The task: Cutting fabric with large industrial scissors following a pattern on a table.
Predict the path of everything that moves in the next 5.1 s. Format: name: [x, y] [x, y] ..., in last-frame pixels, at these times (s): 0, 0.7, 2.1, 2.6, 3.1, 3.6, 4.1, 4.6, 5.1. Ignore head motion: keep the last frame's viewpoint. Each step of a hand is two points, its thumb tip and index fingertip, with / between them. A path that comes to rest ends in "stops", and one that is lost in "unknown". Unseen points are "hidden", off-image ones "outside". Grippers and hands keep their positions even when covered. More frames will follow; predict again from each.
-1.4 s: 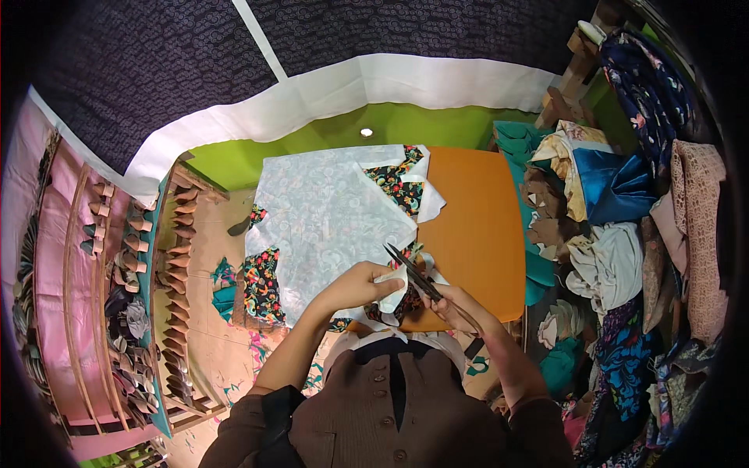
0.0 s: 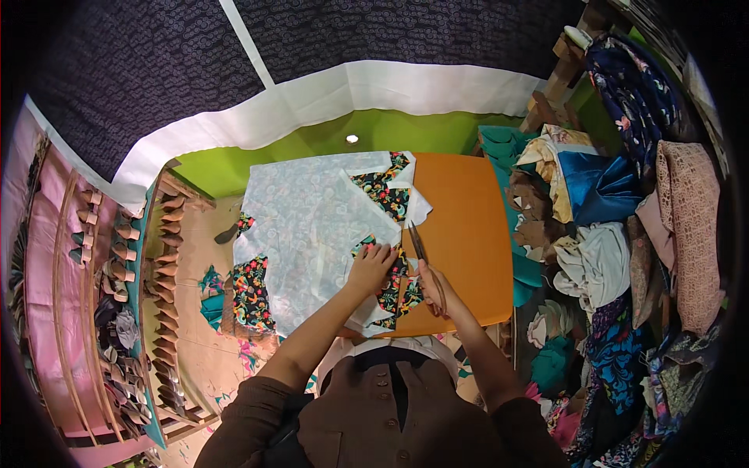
large metal scissors: [426, 267] [448, 256] [444, 239] [442, 246] [422, 286] [416, 287] stops
small white-backed floral fabric piece: [380, 260] [398, 270] [391, 253] [392, 263] [360, 226] [373, 236] [371, 238] [369, 239] [365, 239]
left hand: [383, 274]/[392, 248] [383, 245]/[397, 246] [360, 242]/[385, 235] [393, 260]/[396, 256] [381, 243]/[362, 221] [397, 255]/[378, 234] [397, 259]/[376, 235] [397, 258]/[374, 235] [392, 257]/[370, 232]
right hand: [423, 261]/[416, 275] [436, 255]/[432, 263] [416, 253]/[425, 241] [415, 262]/[422, 248] [432, 297]/[404, 267] [431, 313]/[395, 271] [446, 316]/[395, 276] [443, 317]/[396, 278] [438, 314]/[395, 285]

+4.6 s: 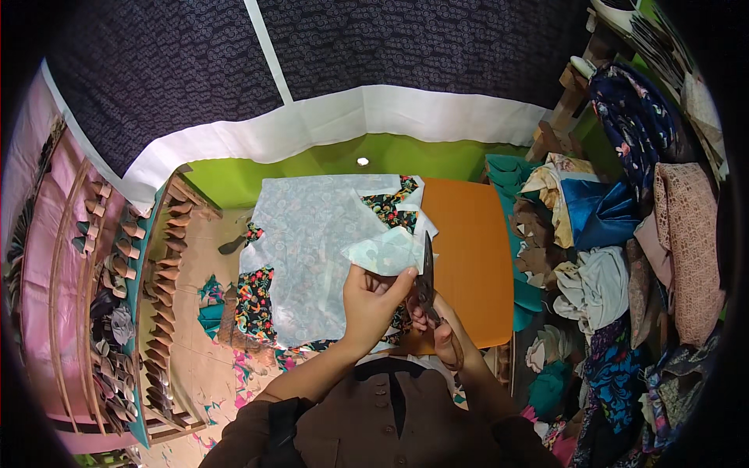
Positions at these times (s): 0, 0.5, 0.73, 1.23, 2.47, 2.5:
right hand: [452, 328]/[406, 293] [448, 325]/[405, 299] [427, 298]/[404, 302] [446, 321]/[405, 296] [420, 303]/[405, 305] [420, 304]/[405, 307]

